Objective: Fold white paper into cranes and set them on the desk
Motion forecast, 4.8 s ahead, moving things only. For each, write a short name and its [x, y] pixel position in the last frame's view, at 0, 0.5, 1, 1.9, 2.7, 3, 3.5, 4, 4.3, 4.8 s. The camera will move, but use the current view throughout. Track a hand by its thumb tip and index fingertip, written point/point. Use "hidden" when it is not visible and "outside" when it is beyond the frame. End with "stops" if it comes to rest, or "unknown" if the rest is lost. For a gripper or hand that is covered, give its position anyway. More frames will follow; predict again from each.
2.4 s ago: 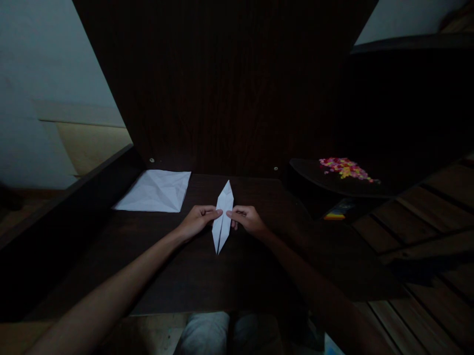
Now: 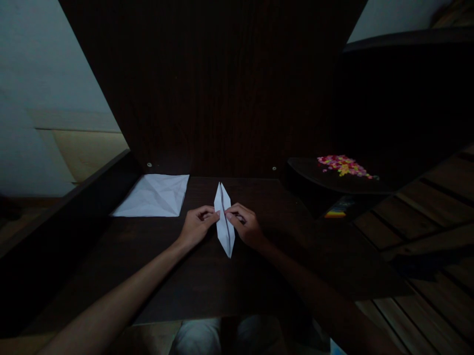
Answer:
folded white paper crane: [224, 219] [226, 221] [228, 221] [222, 219] [223, 219] [222, 221] [220, 226] [222, 231] [222, 232] [218, 228]
left hand: [222, 214]/[219, 216] [220, 215]/[222, 222] [222, 219]/[222, 227] [223, 214]/[221, 219] [223, 215]/[222, 218] [224, 215]/[221, 218] [225, 220]/[224, 221] [225, 218]/[228, 225] [228, 222]/[230, 223] [222, 213]/[212, 209]
right hand: [228, 216]/[225, 219] [223, 220]/[226, 220] [225, 218]/[229, 210] [228, 214]/[231, 219] [227, 214]/[231, 208] [225, 214]/[229, 215] [224, 216]/[228, 221] [225, 216]/[228, 221] [225, 217]/[228, 215] [227, 226]/[226, 221]

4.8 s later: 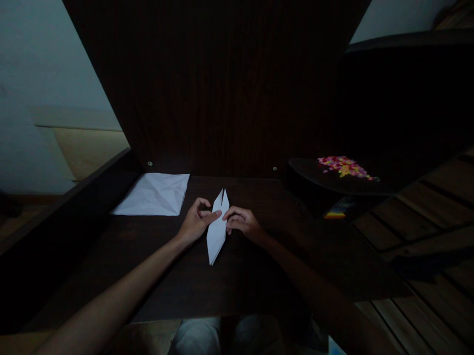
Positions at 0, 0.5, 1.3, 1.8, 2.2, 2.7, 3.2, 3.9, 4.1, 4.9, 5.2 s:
folded white paper crane: [218, 227] [223, 222] [223, 222] [225, 227] [226, 229] [225, 226] [223, 218] [229, 222] [228, 227] [220, 222] [219, 222]
left hand: [222, 213]/[212, 208] [211, 220]/[217, 211] [223, 215]/[216, 213] [220, 212]/[212, 212] [224, 217]/[220, 212] [225, 218]/[223, 214] [225, 220]/[225, 206] [227, 218]/[230, 214] [227, 218]/[227, 215] [219, 213]/[212, 197] [218, 213]/[211, 197]
right hand: [226, 225]/[226, 220] [230, 221]/[230, 216] [228, 213]/[232, 212] [229, 212]/[235, 208] [229, 212]/[233, 208] [229, 212]/[231, 209] [229, 216]/[228, 207] [230, 216]/[228, 209] [231, 216]/[225, 215] [230, 221]/[220, 212] [226, 225]/[217, 210]

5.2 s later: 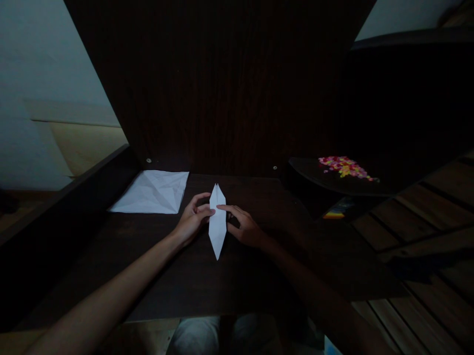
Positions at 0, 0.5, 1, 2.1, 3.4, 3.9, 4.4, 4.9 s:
folded white paper crane: [218, 221] [220, 221] [224, 217] [223, 202] [223, 210] [223, 207] stops
left hand: [217, 212]/[211, 196] [217, 214]/[217, 211] [221, 222]/[222, 208] [223, 215]/[220, 217] [223, 215]/[220, 216] [223, 213]/[220, 213] [225, 218]/[221, 220] [226, 220]/[219, 224]
right hand: [225, 224]/[217, 208] [226, 220]/[222, 212] [229, 218]/[226, 208] [228, 212]/[229, 215] [227, 211]/[230, 215] [226, 214]/[231, 222] [226, 213]/[230, 220] [226, 215]/[235, 223]

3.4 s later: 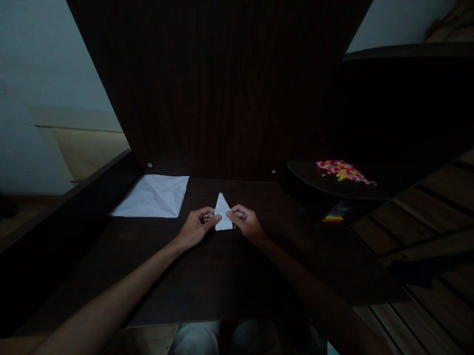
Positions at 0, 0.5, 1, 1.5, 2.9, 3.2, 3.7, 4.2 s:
right hand: [227, 214]/[230, 218] [226, 217]/[231, 225] [225, 217]/[230, 224] [225, 219]/[234, 227] [230, 212]/[229, 224] [227, 215]/[227, 228] [224, 221]/[225, 231] [232, 207]/[225, 224]

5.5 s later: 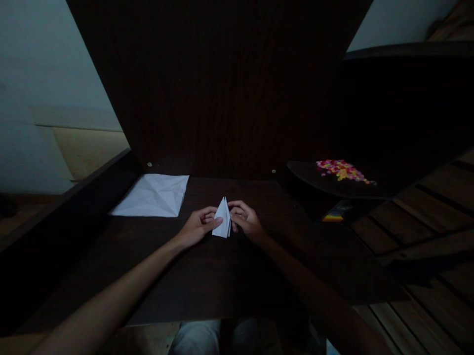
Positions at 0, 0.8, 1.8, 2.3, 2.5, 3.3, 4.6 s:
folded white paper crane: [222, 219] [221, 223] [224, 216] [221, 213] [221, 213] [222, 211] [221, 203]
left hand: [224, 221]/[225, 215] [223, 219]/[224, 218] [223, 222]/[221, 209] [221, 219]/[213, 212] [220, 219]/[215, 211] [220, 219]/[219, 215] [218, 212]/[208, 211]
right hand: [229, 214]/[228, 207] [227, 218]/[231, 204] [231, 211]/[236, 202] [227, 219]/[231, 205] [226, 220]/[228, 206] [227, 220]/[222, 217] [228, 216]/[232, 203]

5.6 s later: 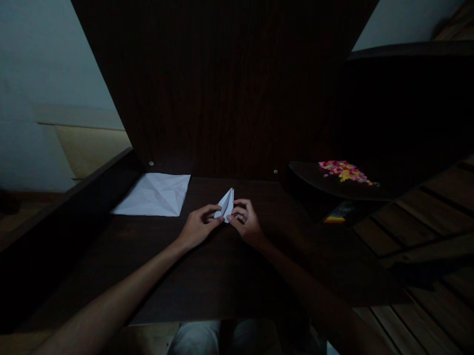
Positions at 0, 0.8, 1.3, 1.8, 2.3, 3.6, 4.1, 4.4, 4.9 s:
folded white paper crane: [226, 206] [222, 216] [224, 209] [224, 208] [225, 206] [224, 208] [225, 214] stops
left hand: [224, 219]/[223, 210] [219, 218]/[221, 213] [223, 219]/[223, 216] [223, 217]/[223, 215] [223, 219]/[220, 196] [219, 216]/[222, 214] [220, 216]/[221, 216] stops
right hand: [228, 217]/[235, 204] [225, 224]/[224, 213] [228, 218]/[231, 215] [229, 216]/[232, 212] [229, 215]/[229, 200] [233, 215]/[227, 213] [229, 218]/[229, 214] [228, 219]/[237, 210] [227, 221]/[234, 211]

